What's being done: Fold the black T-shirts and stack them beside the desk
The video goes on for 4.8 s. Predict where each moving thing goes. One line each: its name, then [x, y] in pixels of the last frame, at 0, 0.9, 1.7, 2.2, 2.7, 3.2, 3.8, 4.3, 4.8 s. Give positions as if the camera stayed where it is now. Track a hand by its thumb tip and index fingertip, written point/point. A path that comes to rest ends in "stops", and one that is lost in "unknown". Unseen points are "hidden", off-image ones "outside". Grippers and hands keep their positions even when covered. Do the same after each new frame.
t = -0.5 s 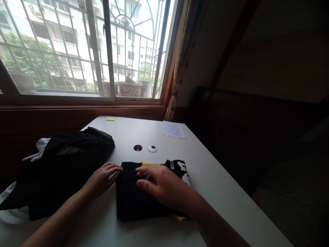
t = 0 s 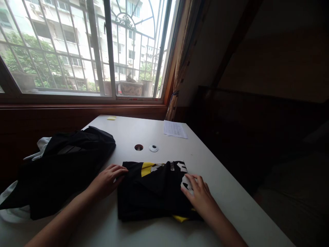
black T-shirt with yellow and white print: [156, 191] [163, 199] [163, 198] [164, 199] [166, 200] [163, 200] [162, 200] [162, 200] [164, 202]
left hand: [123, 177]/[129, 172] [130, 183]/[135, 183] [138, 172]/[139, 171] [149, 173]/[144, 172] [151, 160]/[147, 159] [134, 172]/[131, 170] [137, 167]/[135, 166] [137, 168]/[135, 166] [131, 182]/[131, 178]
right hand: [184, 187]/[184, 176] [166, 185]/[166, 170] [171, 234]/[164, 217] [160, 234]/[159, 222] [185, 206]/[182, 204] [168, 233]/[162, 238] [157, 232]/[154, 239] [150, 238]/[154, 246] outside

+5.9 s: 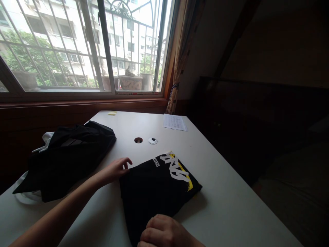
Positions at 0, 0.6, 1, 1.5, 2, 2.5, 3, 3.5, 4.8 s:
black T-shirt with yellow and white print: [157, 191] [155, 197] [156, 195] [154, 194] [156, 195] [167, 189] [167, 179] [164, 177] [160, 182]
left hand: [130, 170]/[132, 167] [170, 175]/[173, 162] [162, 168]/[165, 157] [144, 166]/[148, 156] [137, 186]/[145, 171] [133, 188]/[142, 182] [137, 214]/[149, 206] [138, 195]/[148, 190] unknown
right hand: [142, 245]/outside [180, 184]/[179, 170] [185, 191]/[182, 174] [200, 204]/[193, 192] [196, 199]/[190, 197] [201, 180]/[196, 180] [186, 157]/[182, 157] [179, 158]/[179, 157] [171, 164]/[171, 160]

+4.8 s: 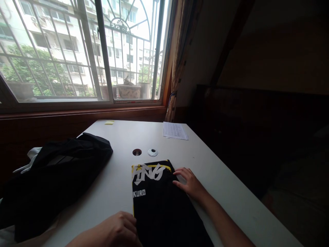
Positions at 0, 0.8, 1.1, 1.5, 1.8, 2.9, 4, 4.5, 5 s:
black T-shirt with yellow and white print: [162, 204] [151, 213] [150, 212] [150, 213] [151, 212] [151, 209] [162, 204] [162, 206] [163, 207]
right hand: [174, 181]/[174, 176] [167, 196]/[168, 187] [167, 196]/[169, 189] [168, 196]/[169, 189] [168, 196]/[168, 189] [164, 190]/[160, 182] [176, 174]/[174, 171] [167, 183]/[165, 170] [171, 180]/[168, 169]

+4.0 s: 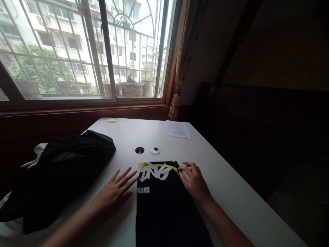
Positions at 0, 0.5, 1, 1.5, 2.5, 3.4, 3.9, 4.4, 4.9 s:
black T-shirt with yellow and white print: [166, 202] [165, 205] [166, 205] [166, 204] [191, 194] [212, 194] [233, 194] [234, 197] [240, 198]
left hand: [131, 192]/[140, 178] [137, 217]/[149, 200] outside unknown
right hand: [180, 173]/[177, 170] [170, 182]/[168, 169] [174, 179]/[172, 167] [177, 176]/[178, 164] [200, 170]/[200, 162] [202, 191]/[196, 176] [203, 181]/[204, 172] [196, 187]/[192, 176] [213, 195]/[201, 182]

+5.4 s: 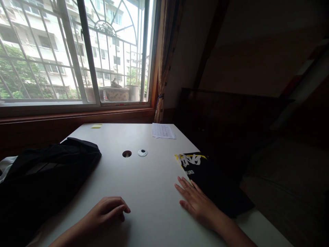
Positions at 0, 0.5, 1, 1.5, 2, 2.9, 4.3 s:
black Nike T-shirt: [45, 187] [45, 187] [45, 187] [45, 187] [34, 189] [121, 204] [148, 197]
left hand: [127, 205]/[129, 214] [126, 206]/[129, 215] [126, 207]/[129, 216] [120, 196]/[125, 197] [68, 178]/[70, 169] unknown
right hand: [181, 203]/[175, 185] [176, 199]/[172, 183] [178, 193]/[174, 179] [163, 202]/[160, 183] [148, 197]/[147, 180] [153, 197]/[148, 181] [194, 163]/[198, 159]

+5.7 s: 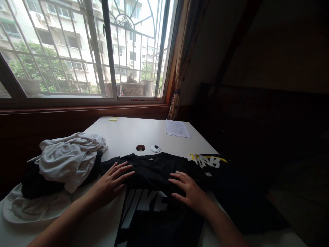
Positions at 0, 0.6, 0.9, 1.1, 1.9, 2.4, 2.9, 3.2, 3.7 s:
black Nike T-shirt: [157, 196] [159, 196] [162, 195] [162, 195] [162, 194] [161, 193] [160, 191] [160, 187] [159, 185]
left hand: [121, 181]/[134, 173] [126, 191]/[130, 193] [122, 209]/[122, 209] [126, 209]/[119, 213] [113, 175]/[115, 169] [108, 178]/[108, 175] [109, 173]/[107, 176] [124, 159]/[126, 156] [125, 156]/[123, 155]
right hand: [174, 195]/[169, 181] [177, 183]/[174, 174] [182, 180]/[180, 170] [182, 180]/[180, 170] [202, 173]/[204, 167] [211, 173]/[210, 164] [209, 168]/[206, 163] [198, 156]/[192, 157] [179, 157]/[178, 151]

